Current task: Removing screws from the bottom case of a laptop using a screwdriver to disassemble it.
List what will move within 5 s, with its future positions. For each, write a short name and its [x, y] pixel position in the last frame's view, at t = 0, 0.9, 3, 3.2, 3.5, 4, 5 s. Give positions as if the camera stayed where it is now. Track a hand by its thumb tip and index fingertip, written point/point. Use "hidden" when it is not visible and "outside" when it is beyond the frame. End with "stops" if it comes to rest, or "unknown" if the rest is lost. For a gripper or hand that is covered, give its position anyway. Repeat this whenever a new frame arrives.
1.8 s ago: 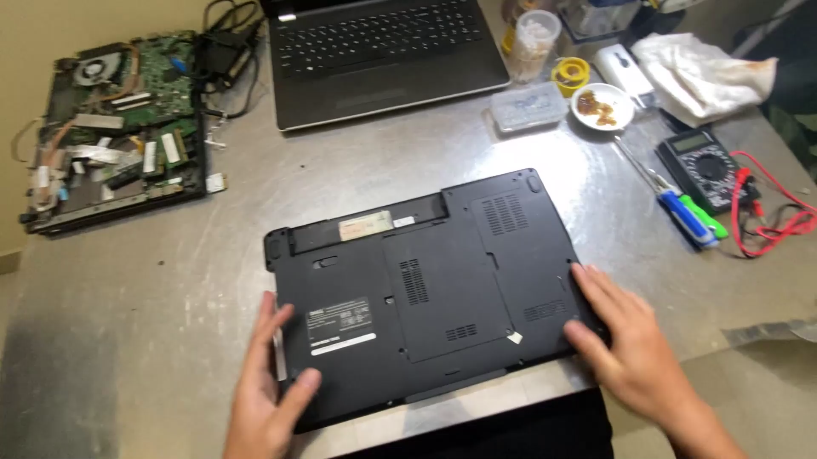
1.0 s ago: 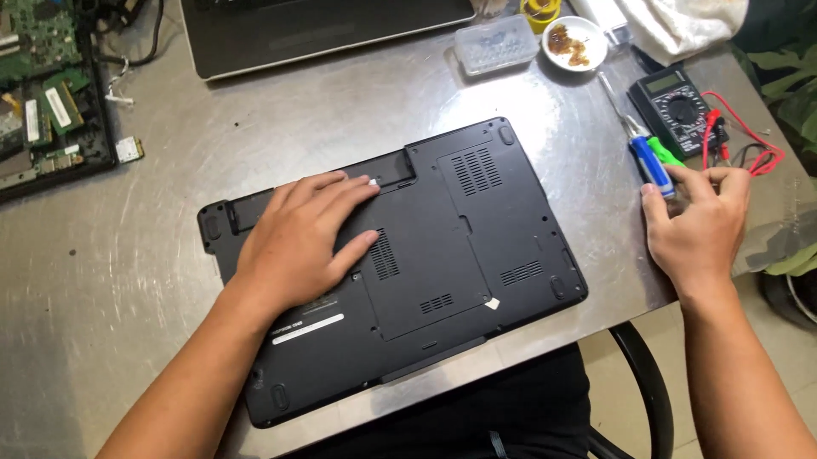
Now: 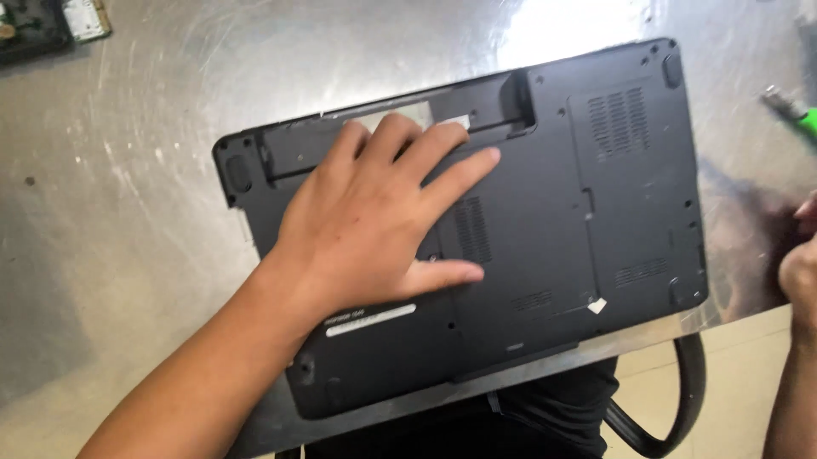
black Dell laptop: [466, 229] [466, 247] hidden [468, 231] [470, 231] [474, 217] [474, 217]
left hand: [476, 275]/[487, 152] [488, 270]/[518, 177] unknown
right hand: [812, 235]/[798, 220] outside outside outside outside outside outside

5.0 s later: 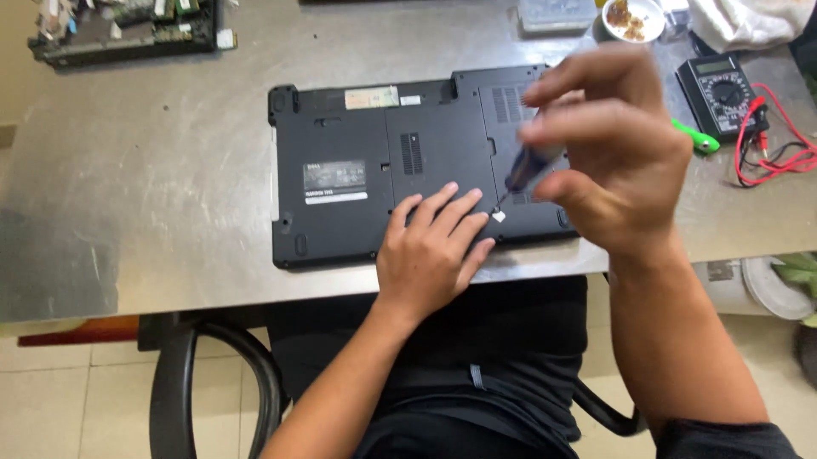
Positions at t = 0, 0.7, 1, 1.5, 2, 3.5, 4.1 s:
blue-handled screwdriver: [525, 170] [544, 165] [552, 157] [554, 151] [553, 150] [570, 151] [569, 145]
right hand: [545, 193]/[530, 133] [610, 126]/[577, 119] [612, 122]/[583, 98] [598, 166]/[589, 114] [609, 116]/[588, 108] [603, 151]/[615, 106] [625, 121]/[612, 98]

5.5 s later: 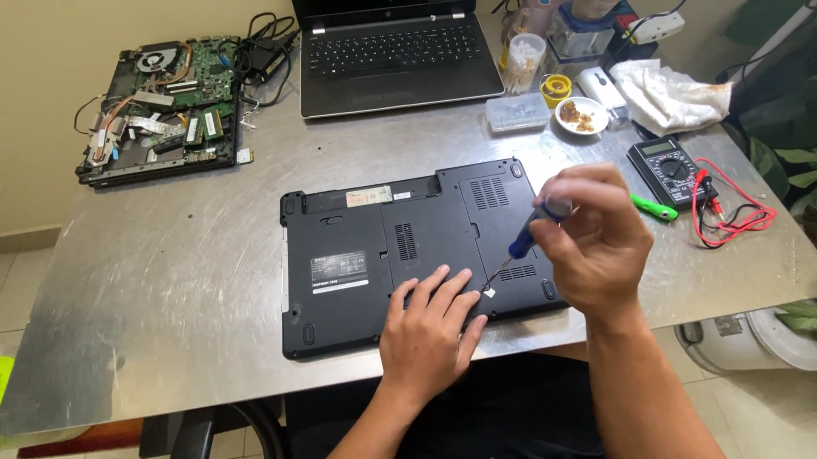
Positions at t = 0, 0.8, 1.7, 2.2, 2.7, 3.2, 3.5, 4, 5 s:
blue-handled screwdriver: [525, 241] [532, 237] [641, 195] [665, 242] [610, 231] [600, 224] stops
gray plastic screw tray: [517, 115] [517, 115] [517, 115] [517, 115] [517, 115] [517, 115] [501, 118] [509, 127] [501, 132]
clear plastic lid: [517, 111] [517, 111] [517, 111] [517, 111] [517, 111] [517, 111] [502, 114] [511, 125] [505, 134]
left hand: [482, 313]/[475, 296] [469, 294]/[472, 285] [474, 264]/[472, 268] [479, 215]/[480, 241] [504, 226]/[498, 219] [482, 160]/[478, 161] [470, 146]/[469, 158] [472, 151]/[471, 164] [474, 155]/[472, 167]
right hand: [535, 218]/[554, 192] [551, 233]/[559, 196] [705, 192]/[742, 168] [726, 255]/[748, 267] [626, 262]/[646, 250] [547, 145]/[546, 99] [515, 141]/[504, 98] [513, 153]/[512, 118] [490, 142]/[517, 124]

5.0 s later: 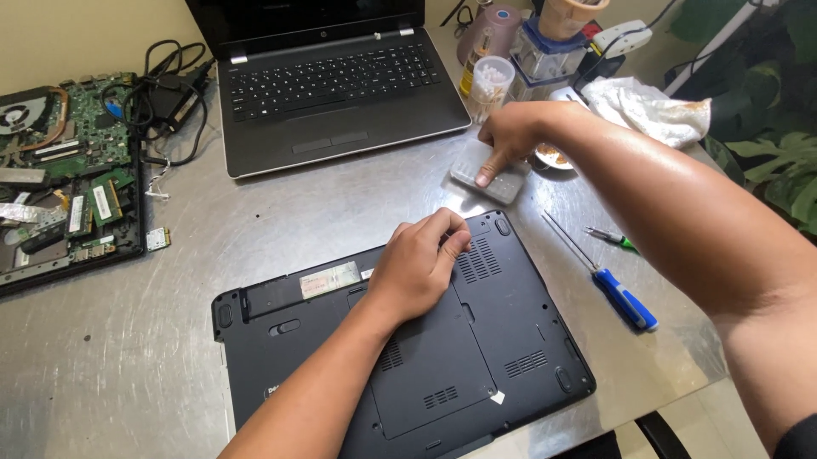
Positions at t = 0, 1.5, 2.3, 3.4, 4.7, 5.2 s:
gray plastic screw tray: [486, 181] [481, 167] [518, 160] [518, 160] [500, 167] [495, 175]
clear plastic lid: [486, 176] [481, 161] [530, 188] [532, 196] [536, 194] [523, 206]
left hand: [467, 231]/[465, 242] [453, 220]/[455, 232] [467, 227]/[463, 231] [476, 229]/[465, 231] [461, 186]/[469, 176] [458, 195]/[461, 192]
right hand: [472, 189]/[498, 162] [492, 174]/[479, 157] [532, 203]/[528, 189] [544, 223]/[537, 214] [542, 195]/[539, 191] [515, 200]/[513, 194]

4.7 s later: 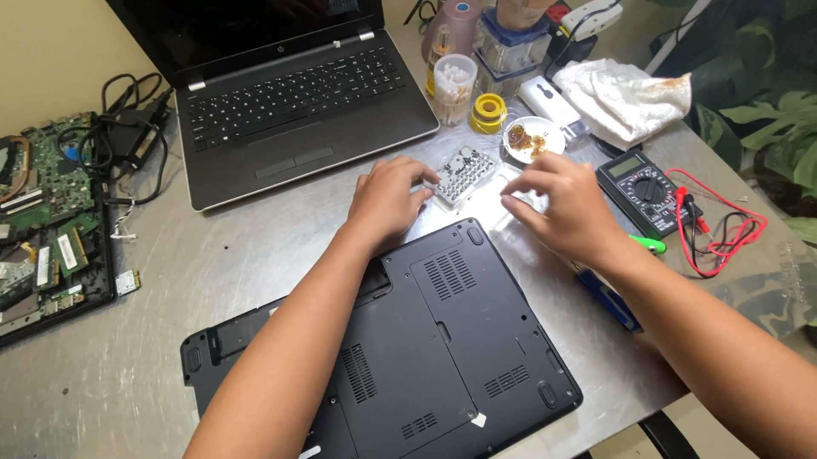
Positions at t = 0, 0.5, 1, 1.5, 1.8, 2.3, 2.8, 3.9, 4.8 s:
black Dell laptop: [383, 360] [383, 360] [383, 360] [383, 360] [383, 360] [383, 360] [383, 360] [383, 360] [369, 374]
gray plastic screw tray: [461, 175] [456, 184] [455, 182] [449, 181] [449, 186] [449, 187] [455, 177] [461, 165] [461, 165]
clear plastic lid: [499, 200] [490, 213] [487, 210] [484, 206] [482, 206] [493, 189] [501, 149] [531, 170] [531, 170]
left hand: [428, 195]/[436, 183] [425, 205]/[428, 201] [423, 203]/[428, 199] [423, 208]/[423, 183] [423, 207]/[424, 188] [420, 212]/[421, 205] [434, 210]/[449, 190] outside outside
right hand: [509, 199]/[505, 195] [485, 205]/[482, 198] [478, 200]/[481, 198] [476, 181]/[481, 176] [458, 169]/[452, 164] [507, 201]/[505, 180] [523, 141]/[510, 128] [578, 337]/[544, 302] [608, 310]/[615, 280]

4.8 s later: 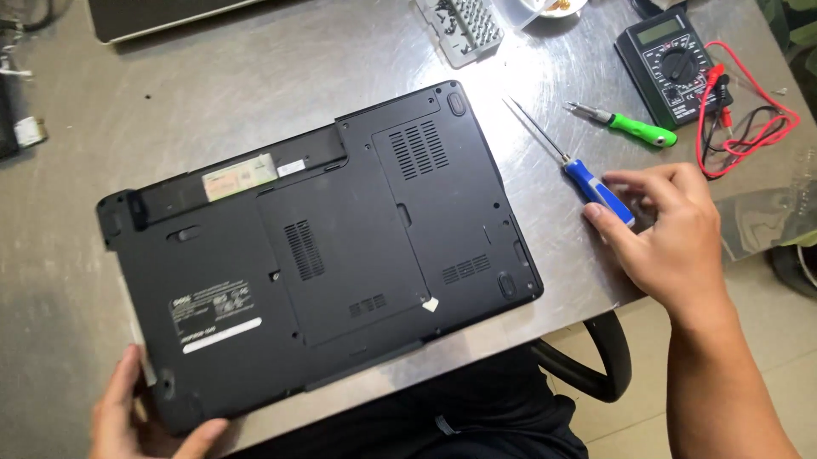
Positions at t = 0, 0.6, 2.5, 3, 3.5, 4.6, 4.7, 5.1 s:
black Dell laptop: [325, 259] [333, 255] [355, 201] [349, 202] [402, 183] [295, 237] [293, 239] [305, 240]
blue-handled screwdriver: [578, 175] [586, 108] hidden hidden hidden [739, 2] [734, 3] [679, 17]
left hand: [222, 419]/[135, 356] [142, 306]/[82, 250] [39, 347]/outside [46, 370]/outside [56, 338]/outside [16, 330]/outside [28, 317]/outside [42, 322]/outside
right hand: [588, 209]/[605, 176] [623, 104]/[561, 108] unknown

